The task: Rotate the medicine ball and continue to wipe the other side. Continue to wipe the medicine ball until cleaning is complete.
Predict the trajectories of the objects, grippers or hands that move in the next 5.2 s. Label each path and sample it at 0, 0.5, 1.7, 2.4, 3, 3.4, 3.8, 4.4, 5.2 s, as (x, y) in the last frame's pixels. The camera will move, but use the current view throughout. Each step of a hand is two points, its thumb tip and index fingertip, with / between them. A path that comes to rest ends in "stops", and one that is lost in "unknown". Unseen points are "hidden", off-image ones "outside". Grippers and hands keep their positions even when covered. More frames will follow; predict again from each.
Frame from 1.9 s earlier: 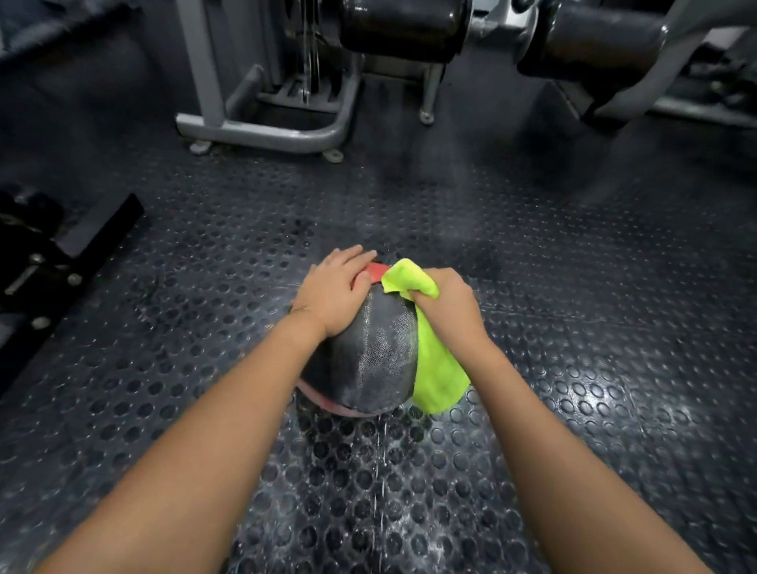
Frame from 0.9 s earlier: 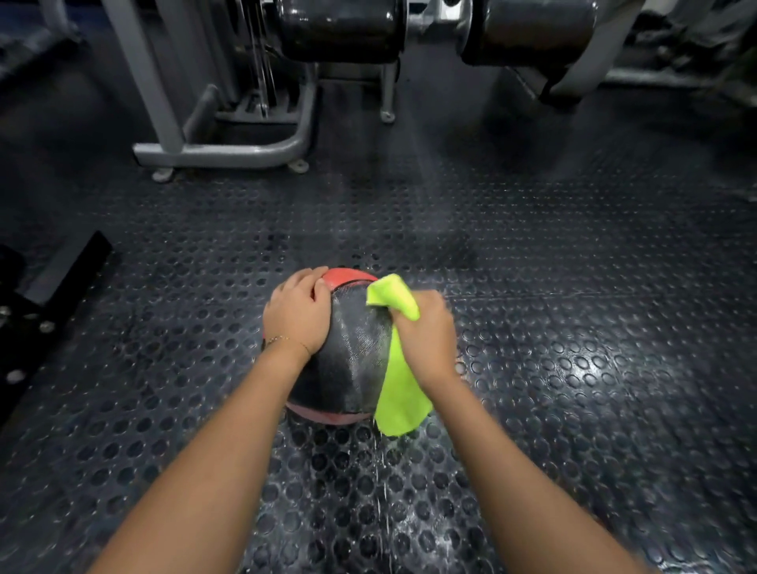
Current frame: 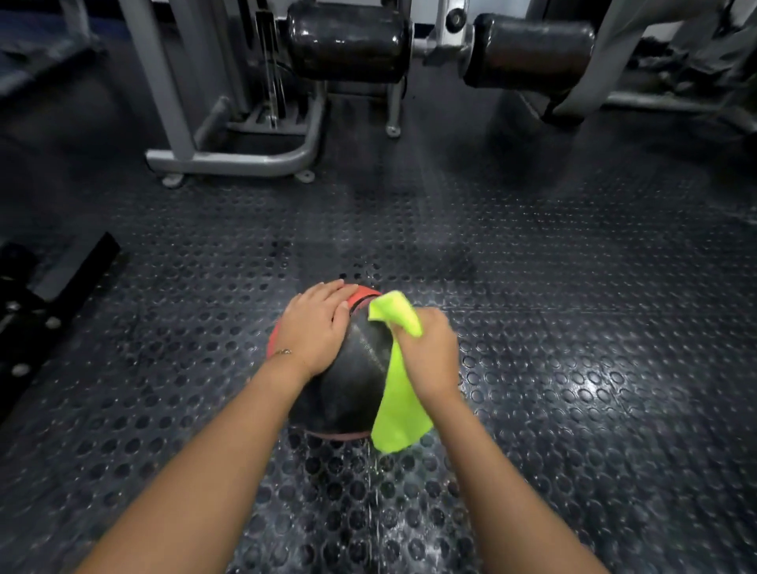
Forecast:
red and black medicine ball: (342, 362) (326, 367) (309, 392) (301, 391) (302, 392) (309, 390) (317, 370) (324, 347) (324, 355)
neon yellow cloth: (397, 369) (374, 391) (371, 450) (359, 419) (369, 382) (369, 395) (375, 385) (374, 386) (369, 383)
left hand: (344, 301)/(354, 283) (331, 291)/(329, 274) (310, 309)/(313, 296) (297, 309)/(304, 299) (293, 309)/(302, 300) (307, 305)/(312, 298) (319, 303)/(331, 286) (322, 271)/(328, 265) (316, 285)/(321, 274)
right hand: (394, 319)/(395, 321) (365, 353)/(355, 334) (356, 417)/(349, 385) (351, 384)/(349, 362) (356, 330)/(356, 337) (361, 349)/(358, 344) (370, 345)/(361, 329) (371, 344)/(366, 326) (377, 345)/(374, 330)

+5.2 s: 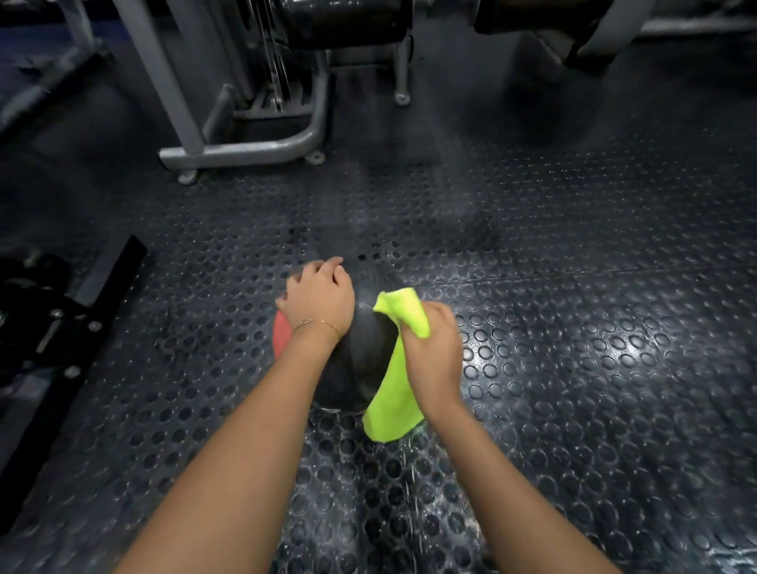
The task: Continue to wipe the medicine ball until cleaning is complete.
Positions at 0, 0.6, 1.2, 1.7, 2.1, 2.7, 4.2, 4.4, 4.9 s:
red and black medicine ball: (349, 337) (351, 357) (342, 372) (323, 373) (317, 377) (317, 384) stops
neon yellow cloth: (396, 362) (416, 384) (396, 421) (383, 403) (379, 411) (388, 417) (384, 397) (396, 385) (389, 380)
left hand: (334, 267)/(339, 256) (342, 295)/(334, 276) (333, 301)/(314, 293) (299, 303)/(292, 293) (298, 304)/(292, 301) (299, 308)/(296, 293) (310, 306)/(314, 293) (317, 307)/(320, 293) (293, 307)/(280, 302)
right hand: (402, 323)/(398, 308) (425, 333)/(426, 339) (387, 358)/(397, 351) (379, 347)/(388, 333) (371, 361)/(376, 343) (370, 362)/(372, 361) (367, 345)/(372, 343) (382, 326)/(391, 332) (370, 324)/(376, 338)

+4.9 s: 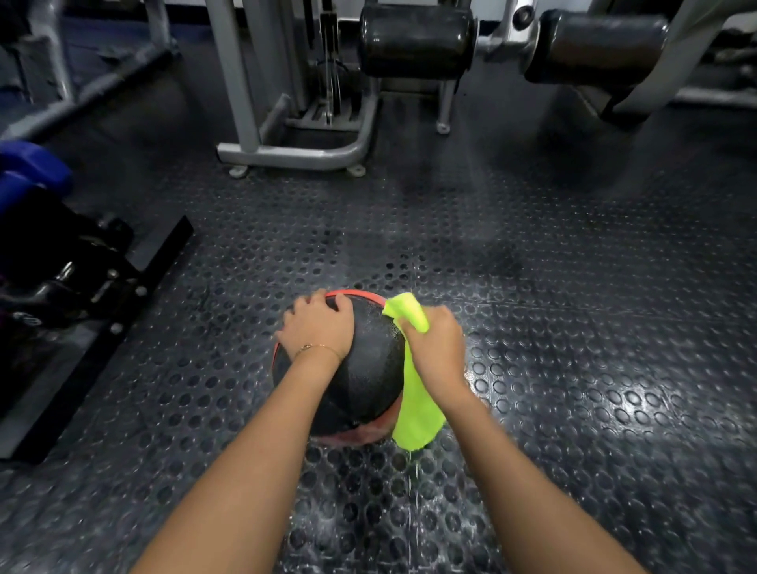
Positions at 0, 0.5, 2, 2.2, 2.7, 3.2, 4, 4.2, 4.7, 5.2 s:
red and black medicine ball: (349, 367) (349, 365) (353, 363) (352, 364) (356, 346) (363, 332) (368, 316) (367, 315) (368, 309) (370, 307)
neon yellow cloth: (413, 370) (407, 377) (411, 353) (415, 396) (413, 369) (419, 343) (419, 329) (409, 353) (406, 355) (405, 325)
left hand: (335, 294)/(321, 289) (344, 287)/(342, 281) (342, 283)/(350, 280) (338, 281)/(346, 282) (371, 284)/(373, 267) (374, 277)/(379, 260) (370, 253)/(372, 243) (368, 253)/(371, 243) (366, 244)/(374, 238) (369, 238)/(373, 234)
right hand: (402, 318)/(406, 332) (389, 332)/(387, 328) (390, 299)/(397, 302) (394, 343)/(401, 337) (399, 319)/(403, 314) (412, 297)/(414, 295) (413, 284)/(414, 279) (407, 329)/(405, 305) (402, 332)/(395, 310) (394, 289)/(393, 277)

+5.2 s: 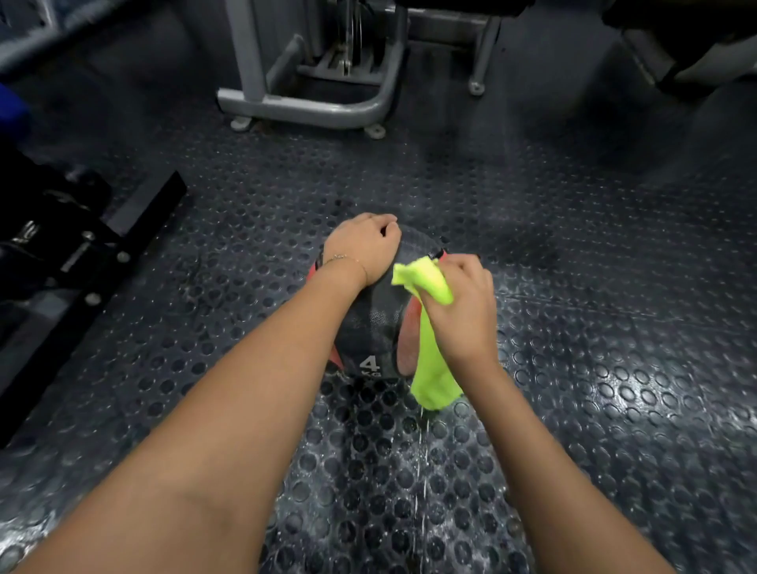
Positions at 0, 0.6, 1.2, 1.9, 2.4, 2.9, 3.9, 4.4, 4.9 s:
red and black medicine ball: (384, 302) (389, 302) (395, 301) (400, 298) (398, 300) (397, 300) (376, 362) (358, 379) (359, 389)
neon yellow cloth: (428, 333) (427, 371) (426, 326) (437, 351) (444, 345) (434, 323) (425, 441) (412, 429) (424, 417)
left hand: (389, 219)/(394, 214) (399, 217)/(409, 220) (424, 223)/(415, 219) (426, 222)/(409, 217) (416, 220)/(397, 215) (405, 218)/(384, 218) (386, 273)/(356, 259) (361, 303)/(365, 277) (377, 297)/(377, 282)
right hand: (418, 287)/(418, 272) (412, 348)/(410, 323) (423, 290)/(418, 264) (431, 330)/(418, 301) (439, 311)/(431, 285) (432, 286)/(423, 260) (408, 398)/(405, 370) (394, 360)/(401, 344) (408, 351)/(413, 349)

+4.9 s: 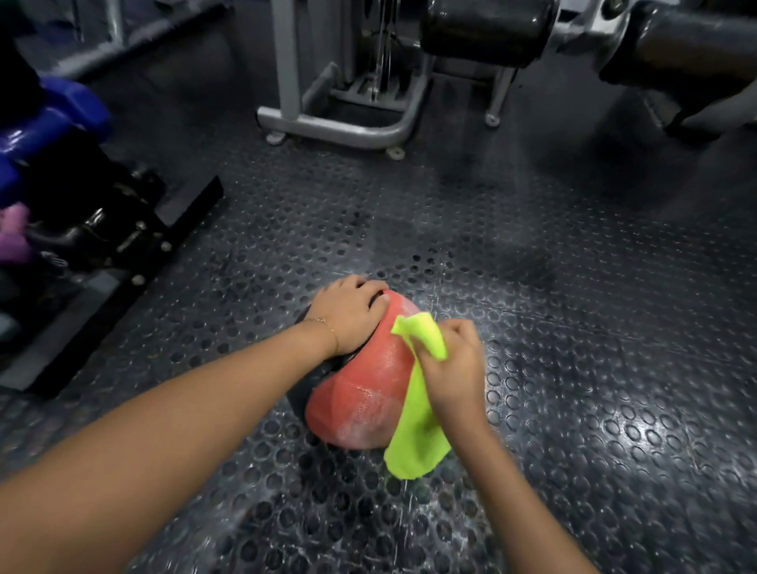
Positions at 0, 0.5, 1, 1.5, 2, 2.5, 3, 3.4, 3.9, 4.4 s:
neon yellow cloth: (418, 394) (407, 408) (418, 380) (414, 411) (422, 401) (444, 384) (437, 377) (421, 392) (435, 378) (446, 370)
left hand: (386, 292)/(387, 280) (376, 278)/(367, 271) (382, 286)/(377, 274) (389, 281)/(372, 277) (380, 292)/(377, 283) (397, 291)/(399, 283) (395, 281)/(398, 276) (391, 282)/(395, 276) stops
right hand: (409, 338)/(413, 336) (394, 374)/(391, 344) (413, 326)/(416, 316) (404, 381)/(401, 352) (406, 347)/(416, 332) (437, 327)/(442, 334) (422, 338)/(426, 337) (408, 337)/(416, 331) (424, 321)/(428, 326) (426, 318)/(435, 325)

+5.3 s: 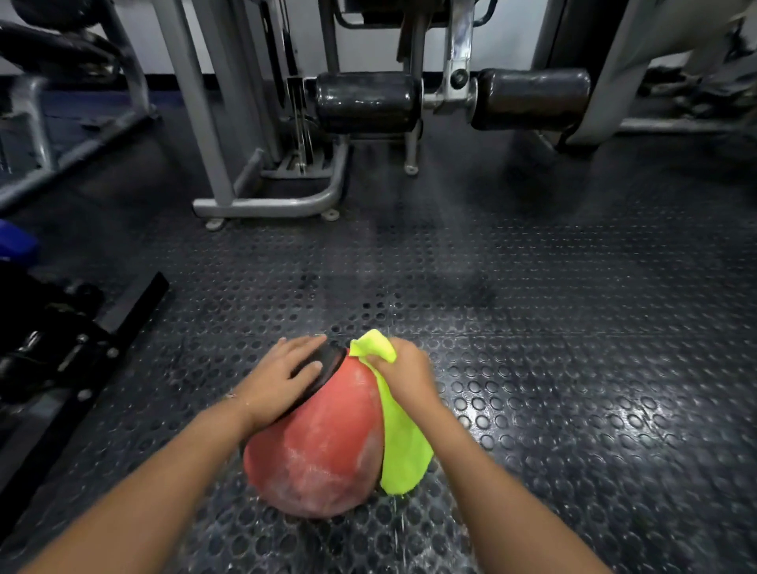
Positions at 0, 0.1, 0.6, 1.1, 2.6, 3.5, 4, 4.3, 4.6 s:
red and black medicine ball: (325, 427) (324, 432) (324, 412) (331, 403) (327, 391) (330, 388) (344, 385) (343, 381) (325, 378)
neon yellow cloth: (397, 411) (398, 412) (373, 418) (392, 415) (394, 405) (374, 374) (405, 370) (410, 367) (393, 405)
left hand: (331, 362)/(328, 336) (324, 370)/(333, 345) (309, 333)/(315, 328) (309, 335)/(330, 324) (314, 314)/(331, 310) (311, 312)/(325, 308) (340, 323)/(358, 313) (324, 322)/(349, 309) (303, 315)/(325, 305)
right hand: (365, 352)/(372, 353) (365, 358)/(372, 361) (341, 375)/(347, 365) (356, 369)/(358, 357) (384, 361)/(383, 353) (326, 348)/(328, 342) (376, 340)/(378, 328) (389, 330)/(387, 324) (370, 376)/(370, 365)

